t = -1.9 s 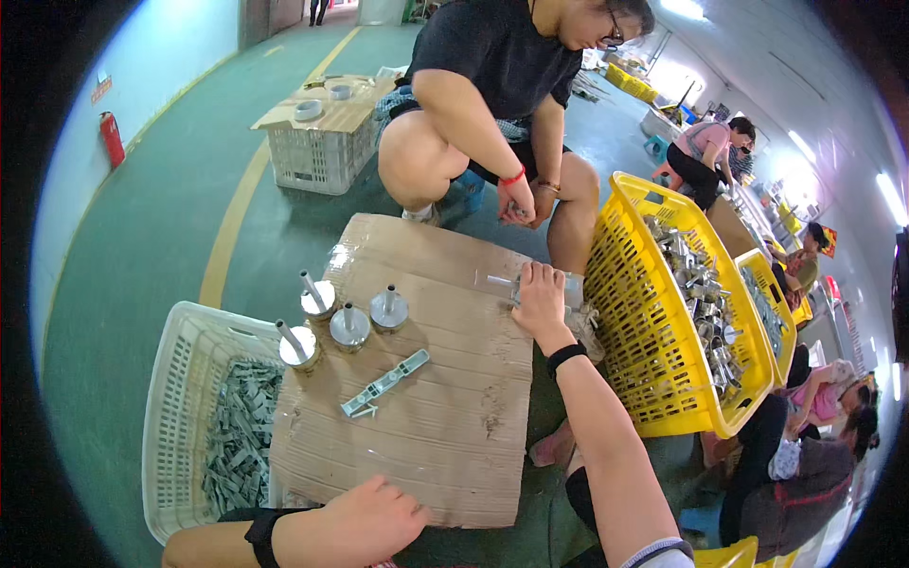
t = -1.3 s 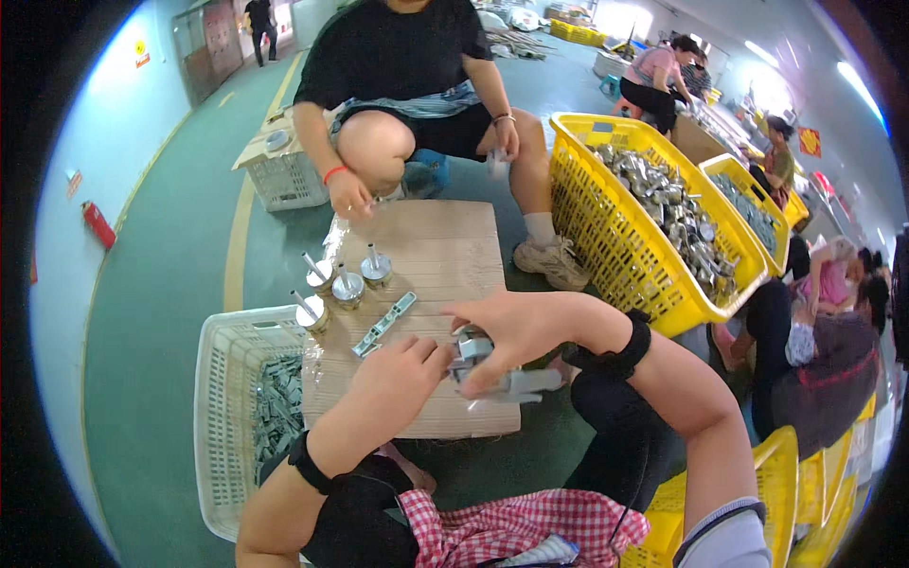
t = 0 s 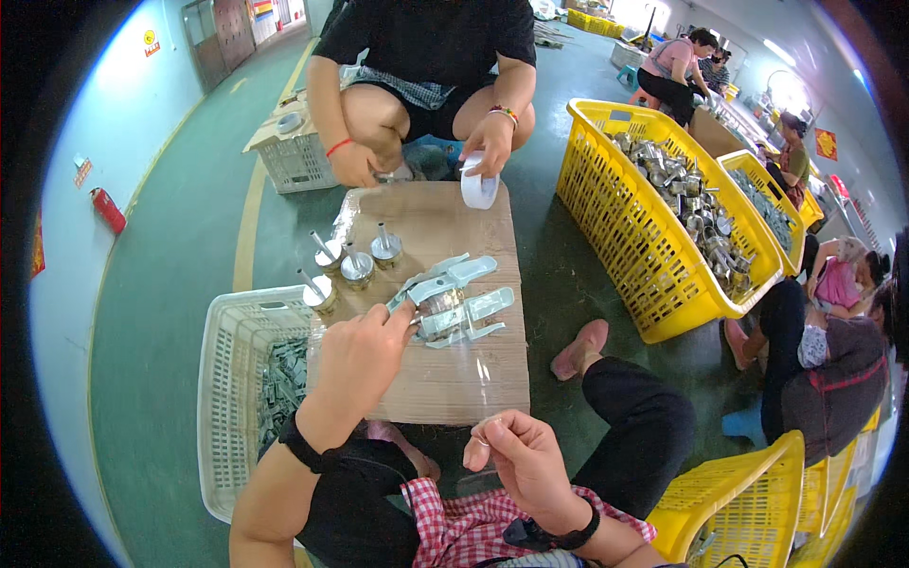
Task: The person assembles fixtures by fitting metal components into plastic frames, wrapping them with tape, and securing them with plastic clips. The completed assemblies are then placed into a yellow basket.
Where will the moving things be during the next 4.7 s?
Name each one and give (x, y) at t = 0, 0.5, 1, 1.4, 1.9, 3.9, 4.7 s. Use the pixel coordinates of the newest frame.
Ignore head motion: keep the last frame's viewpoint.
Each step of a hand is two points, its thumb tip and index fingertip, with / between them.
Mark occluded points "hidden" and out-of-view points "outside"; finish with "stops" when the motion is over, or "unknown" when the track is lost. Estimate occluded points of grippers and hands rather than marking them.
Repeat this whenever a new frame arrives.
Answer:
metal cylinder assembly with pale green clips: (452, 302) (473, 320) (483, 339) (440, 304) (452, 310) (468, 313) (472, 320)
strip of clear tape: (480, 381) (515, 345) (521, 273) (460, 396) (476, 389) (474, 359) hidden
left hand: (406, 333)/(406, 308) (422, 349)/(434, 326) (439, 369)/(448, 347) (387, 338)/(398, 311) (405, 347)/(401, 324) (425, 344)/(433, 364) (431, 357)/(446, 380)
right hand: (496, 427)/(478, 435) (545, 339)/(514, 353) (574, 219)/(533, 224) (489, 435)/(471, 445) (497, 416)/(490, 431) (500, 371)/(474, 377) (512, 396)/(498, 369)

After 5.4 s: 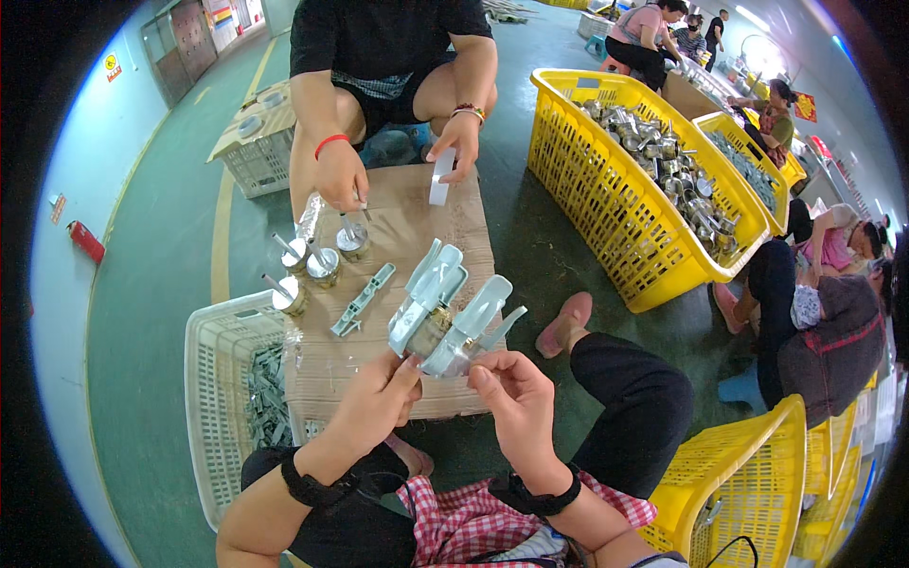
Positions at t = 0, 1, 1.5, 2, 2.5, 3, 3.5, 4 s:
metal cylinder assembly with pale green clips: (447, 319) (466, 334) (473, 344) (475, 350) (480, 348) (487, 356) (477, 350) (483, 363)
left hand: (415, 356)/(417, 379) (426, 365)/(442, 393) (428, 371)/(423, 350) (435, 383)/(442, 355) (429, 372)/(433, 346) (434, 376)/(435, 348) (423, 371)/(423, 346) (429, 374)/(431, 349)
right hand: (475, 374)/(476, 371) (492, 367)/(461, 348) (504, 355)/(464, 349) (491, 367)/(460, 362) (515, 366)/(467, 348) (521, 362)/(473, 351) (513, 373)/(475, 356) (513, 375)/(471, 366)

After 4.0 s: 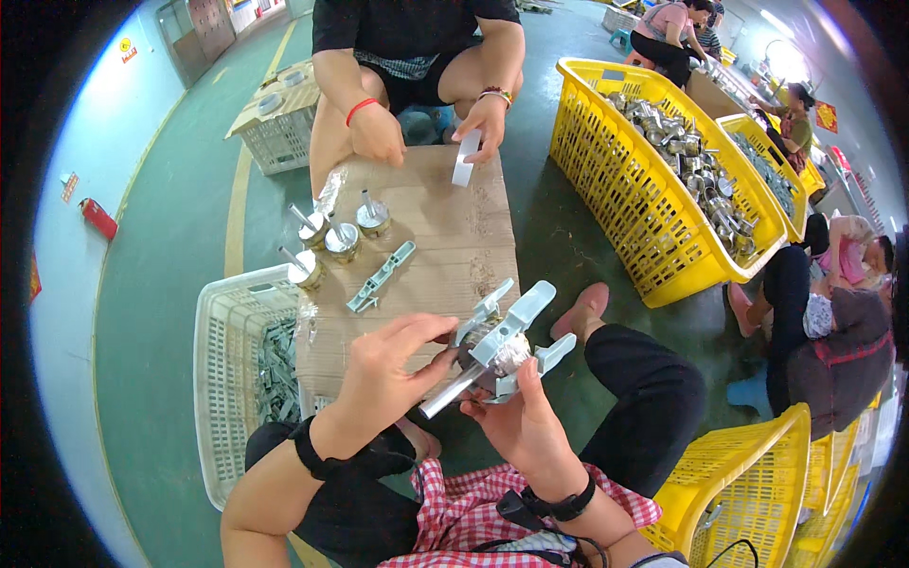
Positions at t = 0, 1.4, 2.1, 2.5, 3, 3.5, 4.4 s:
left hand: (447, 353)/(452, 327) (424, 345)/(429, 318) (378, 272)/(384, 258) (310, 266)/(314, 260) (155, 350)/(161, 336) (272, 490)/(271, 479) (303, 412)/(272, 395)
right hand: (533, 358)/(490, 348) (535, 353)/(500, 342) (794, 474)/(786, 455) (719, 308)/(699, 312) (619, 300)/(612, 304) (607, 298)/(599, 299) (583, 310)/(577, 313)

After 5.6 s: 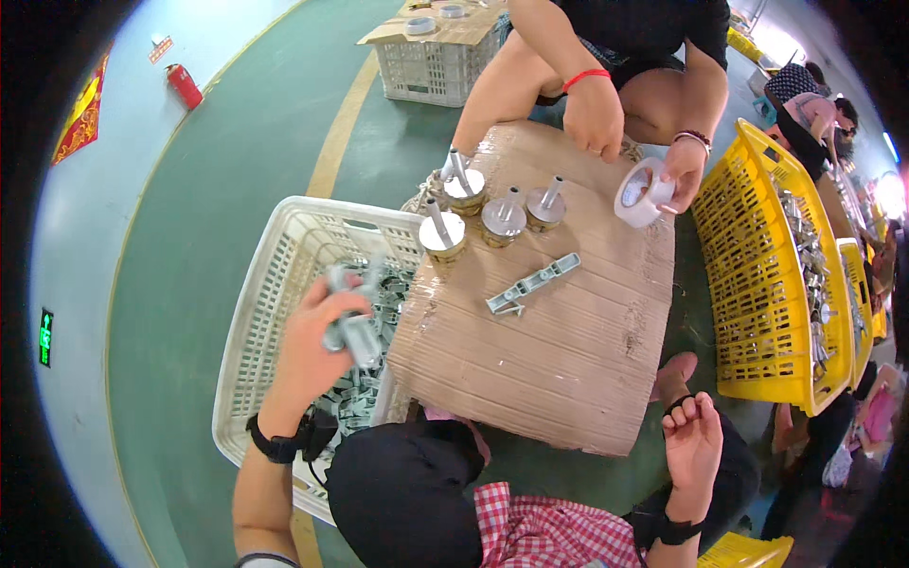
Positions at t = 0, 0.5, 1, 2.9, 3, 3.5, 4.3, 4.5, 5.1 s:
handful of pale green plastic clips: (354, 315) (519, 305) stops
left hand: (364, 337)/(368, 314) (421, 321)/(441, 275) (389, 350)/(406, 294) (568, 260)/(593, 265) (554, 127)/(684, 197) (605, 406)/(614, 409) (609, 402)/(610, 409) (606, 406)/(606, 410) (610, 412)/(607, 417)
right hand: (709, 400)/(701, 399) (709, 400)/(701, 399) (699, 392)/(691, 392) (684, 294)/(675, 280) (657, 250)/(649, 242) (637, 195)/(641, 204) (653, 209)/(651, 217) (663, 201)/(661, 204) (688, 197)/(675, 214)

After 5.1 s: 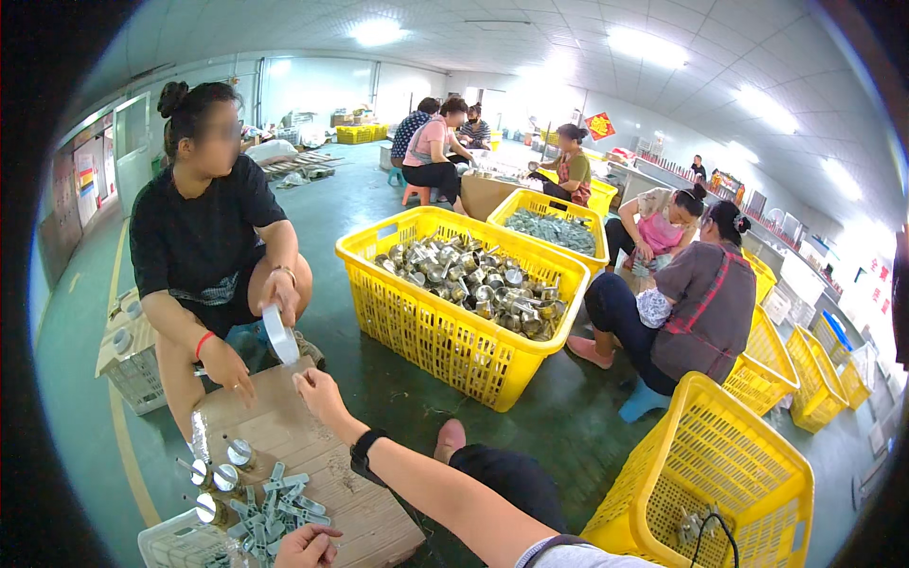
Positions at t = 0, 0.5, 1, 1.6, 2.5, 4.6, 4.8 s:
strip of clear tape: (297, 369) (289, 382) (360, 527) (363, 536) (364, 523) (415, 557) (425, 553)
left hand: (328, 537)/(339, 538) (323, 524)/(328, 519) (366, 547)/(351, 533) (373, 557)/(385, 558) (383, 561)/(396, 562) (414, 560)/(421, 562) (413, 558)/(420, 556)
right hand: (296, 372)/(302, 388) (337, 459)/(345, 477) (382, 541)/(385, 554) (388, 555)/outside (393, 555)/(391, 566) (422, 553)/(425, 561) (429, 545)/(433, 555)

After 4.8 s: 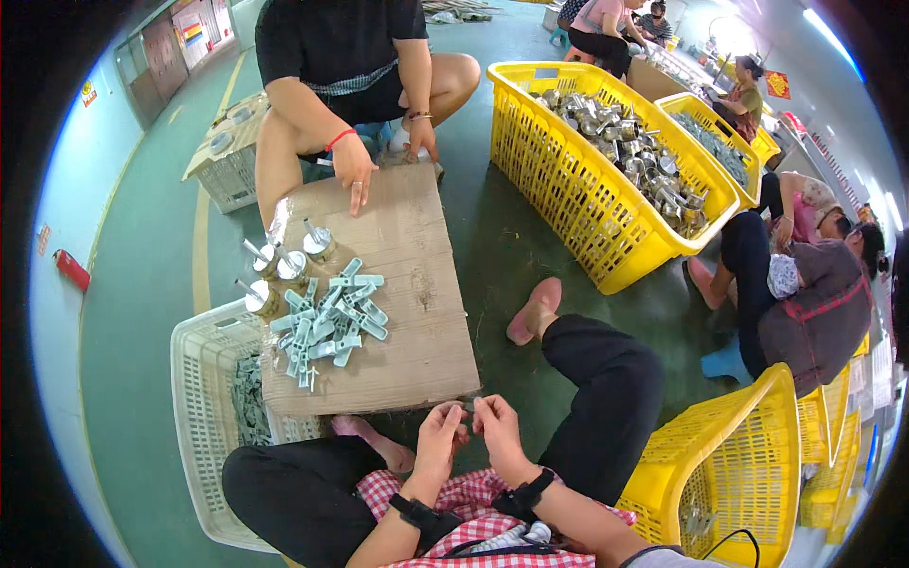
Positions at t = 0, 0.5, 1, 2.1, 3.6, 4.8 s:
single pale green plastic clip: hidden hidden hidden (416, 319) (471, 382) (476, 380)
left hand: (454, 407)/(460, 407) (463, 402)/(468, 401) (463, 398)/(467, 393) stops
right hand: (477, 400)/(474, 411) (474, 402)/(470, 410) (482, 402)/(475, 418) (428, 335)/(423, 314) (487, 388)/(478, 376) (477, 387)/(477, 358)

